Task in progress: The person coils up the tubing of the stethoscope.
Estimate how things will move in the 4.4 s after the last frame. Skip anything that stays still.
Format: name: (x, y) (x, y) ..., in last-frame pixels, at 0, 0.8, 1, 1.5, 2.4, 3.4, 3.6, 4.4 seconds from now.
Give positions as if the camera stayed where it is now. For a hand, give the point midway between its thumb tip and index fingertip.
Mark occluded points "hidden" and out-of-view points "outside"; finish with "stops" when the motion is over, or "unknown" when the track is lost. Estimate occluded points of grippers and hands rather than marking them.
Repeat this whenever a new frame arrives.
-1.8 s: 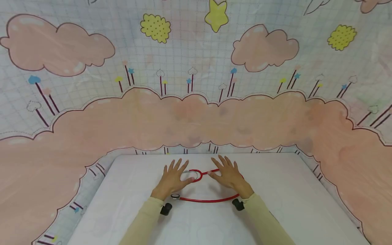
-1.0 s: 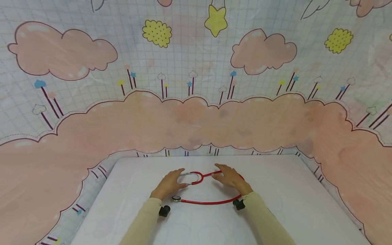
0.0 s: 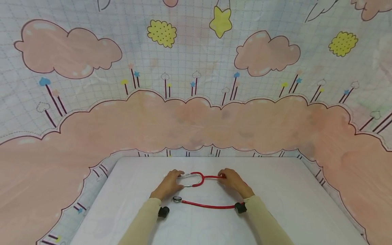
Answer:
red stethoscope: (204, 178) (203, 174) (203, 173) (205, 174) (208, 175) (216, 186) (218, 188) (222, 191)
left hand: (181, 181) (179, 182) (179, 182) (179, 182) (182, 182) (190, 192) (192, 193) (199, 195)
right hand: (213, 178) (213, 171) (214, 171) (216, 173) (226, 173) (219, 166) (215, 167) (205, 173)

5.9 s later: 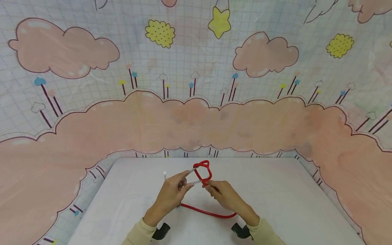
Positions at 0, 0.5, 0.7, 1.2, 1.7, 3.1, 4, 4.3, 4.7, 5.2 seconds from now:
red stethoscope: (204, 177) (199, 175) (198, 175) (198, 177) (197, 180) (210, 192) (215, 201) (214, 197) (211, 188) (204, 174)
left hand: (188, 179) (184, 176) (184, 175) (183, 176) (182, 178) (195, 193) (201, 200) (200, 197) (196, 190) (190, 180)
right hand: (200, 189) (202, 193) (202, 194) (201, 196) (205, 193) (208, 182) (207, 184) (207, 181) stops

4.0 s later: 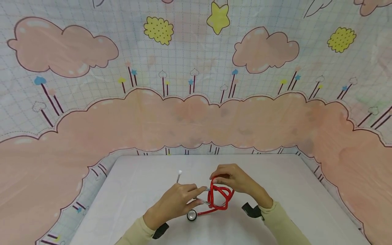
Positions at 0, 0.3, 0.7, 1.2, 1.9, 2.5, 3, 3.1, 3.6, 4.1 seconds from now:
red stethoscope: (216, 197) (214, 193) (212, 184) (204, 171) (198, 167) (196, 167) (194, 167) (194, 167) (198, 174) (205, 181)
left hand: (201, 196) (200, 194) (197, 187) (191, 177) (187, 171) (184, 172) (182, 171) (183, 171) (186, 177) (193, 185)
right hand: (207, 181) (207, 178) (208, 173) (208, 175) (205, 184) (203, 189) (204, 191) (204, 190) (207, 187) (209, 184)

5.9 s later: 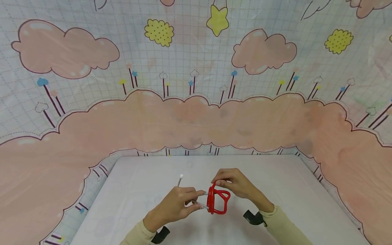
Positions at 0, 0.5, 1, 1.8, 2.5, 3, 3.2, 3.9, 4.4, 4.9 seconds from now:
red stethoscope: (214, 200) (208, 186) (204, 179) (196, 169) (194, 168) (195, 171) (195, 172) (197, 175) stops
left hand: (201, 201) (195, 192) (190, 184) (184, 177) (182, 175) (184, 176) (184, 177) (185, 179) stops
right hand: (210, 184) (212, 177) (210, 180) (210, 188) (208, 194) (203, 206) (203, 205) (201, 199) (202, 190) (201, 185)

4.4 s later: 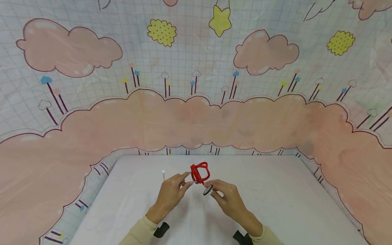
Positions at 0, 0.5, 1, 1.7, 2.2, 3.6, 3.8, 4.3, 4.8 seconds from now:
red stethoscope: (199, 175) (201, 174) (202, 174) (203, 174) (206, 174) (207, 178) stops
left hand: (188, 179) (189, 179) (190, 178) (191, 179) (194, 180) (197, 185) stops
right hand: (203, 189) (202, 185) (205, 186) (206, 186) (207, 183) (208, 177) (211, 176) (211, 175) (211, 173)

